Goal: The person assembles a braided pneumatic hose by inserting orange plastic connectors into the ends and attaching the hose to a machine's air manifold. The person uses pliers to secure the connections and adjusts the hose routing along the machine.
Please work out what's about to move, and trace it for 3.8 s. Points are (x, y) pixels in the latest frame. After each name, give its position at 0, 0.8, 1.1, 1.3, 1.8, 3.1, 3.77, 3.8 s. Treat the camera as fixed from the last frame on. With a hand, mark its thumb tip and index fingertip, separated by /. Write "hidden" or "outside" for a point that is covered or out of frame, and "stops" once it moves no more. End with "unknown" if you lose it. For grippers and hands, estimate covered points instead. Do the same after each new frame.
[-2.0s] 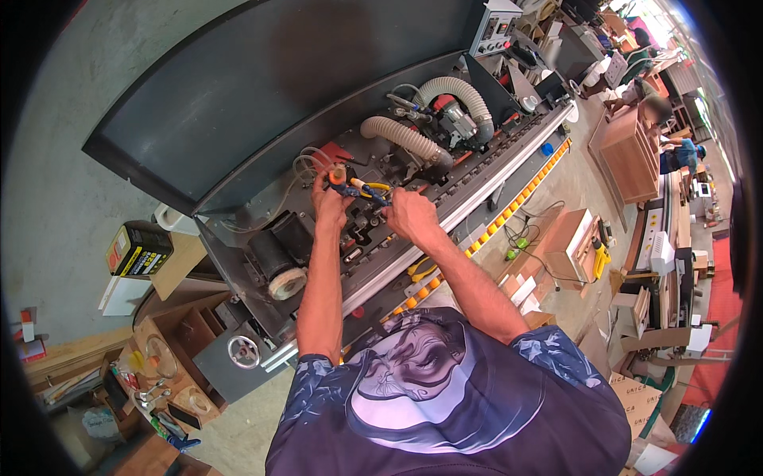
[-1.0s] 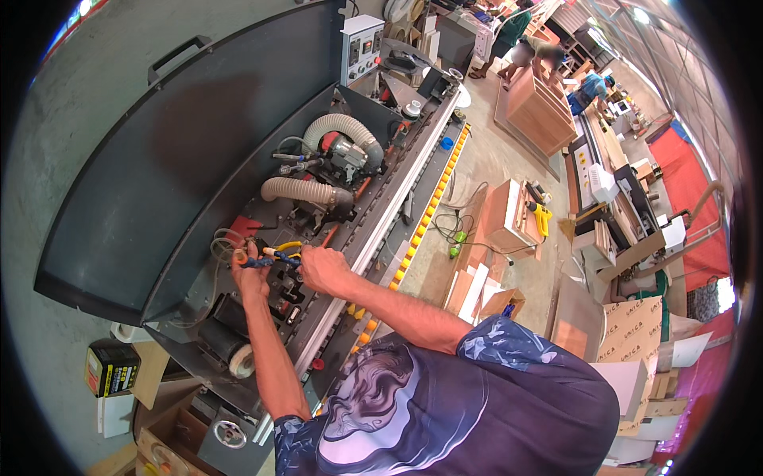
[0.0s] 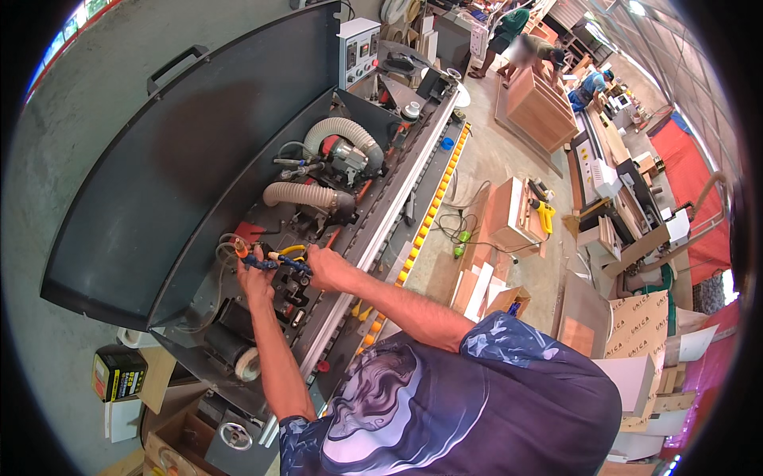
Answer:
yellow-handled pliers: (290, 251) (290, 251) (290, 251) (290, 251) (290, 251) (293, 247) (276, 261) (276, 261)
blue segmented hose with orange tip: (294, 265) (294, 266) (298, 270) (297, 268) (296, 267) (316, 318) (325, 326) (325, 326)
air manifold block with brass-nozzle hose: (254, 252) (253, 257) (254, 255) (253, 259) (255, 259) (252, 272) stops
left hand: (257, 248)/(250, 246) (254, 251)/(250, 248) (258, 251)/(252, 248) (258, 252)/(252, 249) (260, 254)/(252, 250) (259, 265)/(254, 263) stops
right hand: (309, 275)/(318, 262) (309, 277)/(321, 275) (307, 280)/(320, 271) (310, 276)/(323, 271) (310, 274)/(319, 267) (308, 249)/(320, 241) (293, 254)/(296, 239) (292, 255)/(295, 238)

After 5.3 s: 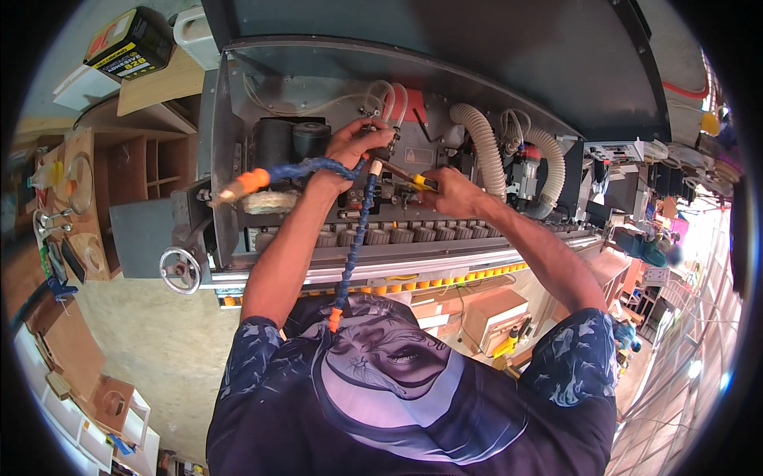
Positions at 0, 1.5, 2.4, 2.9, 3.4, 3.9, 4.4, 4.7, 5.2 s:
yellow-handled pliers: (414, 180) (419, 171) (417, 184) (417, 185) (411, 182) (438, 156) (431, 154) stops
blue segmented hose with orange tip: (356, 242) (362, 240) (355, 243) (353, 244) (351, 243) (374, 232) (380, 233) (385, 238) (401, 208)
left hand: (388, 136)/(385, 127) (396, 138)/(388, 130) (397, 144)/(391, 133) (393, 141)/(392, 132) (390, 140)/(386, 129) (393, 136)/(386, 127) (392, 151)/(383, 122) (387, 155)/(371, 115) (386, 159)/(375, 119)
right hand: (422, 199)/(426, 192) (428, 187)/(440, 184) (423, 205)/(430, 199) (422, 207)/(426, 197) (415, 203)/(419, 198) (447, 178)/(450, 161) (400, 180)/(407, 171) (387, 187)/(374, 191) (386, 186)/(386, 193)

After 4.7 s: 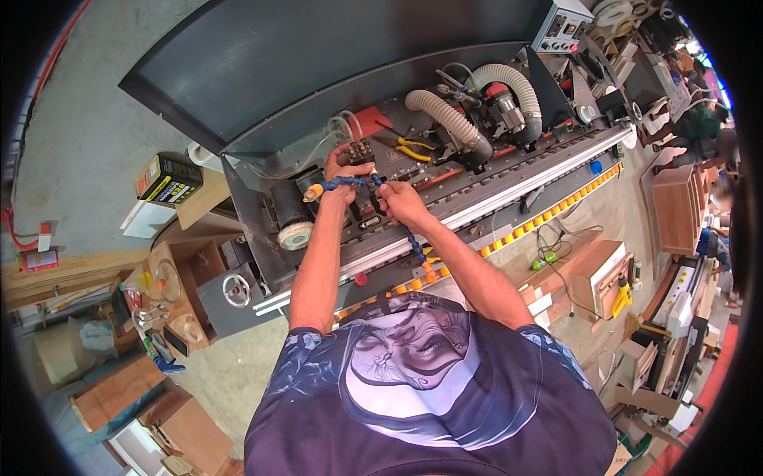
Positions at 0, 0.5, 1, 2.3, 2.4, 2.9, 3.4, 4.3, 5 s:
blue segmented hose with orange tip: (405, 228) (405, 198) (425, 187) (418, 194) (416, 194) (421, 188) (416, 190) (417, 194) (420, 195)
left hand: (372, 165)/(349, 145) (373, 168)/(352, 145) (374, 171)/(352, 147) (370, 168)/(352, 151) (367, 169)/(350, 150) (368, 163)/(349, 148) (363, 168)/(348, 145) (366, 164)/(358, 145) (369, 180)/(382, 170)
right hand: (382, 187)/(378, 196) (381, 186)/(389, 194) (388, 190)/(395, 190) (405, 192)/(405, 188) (404, 191)/(404, 187) (406, 184)/(403, 178) (405, 187)/(402, 182) (408, 191)/(402, 185) (407, 195)/(394, 182)

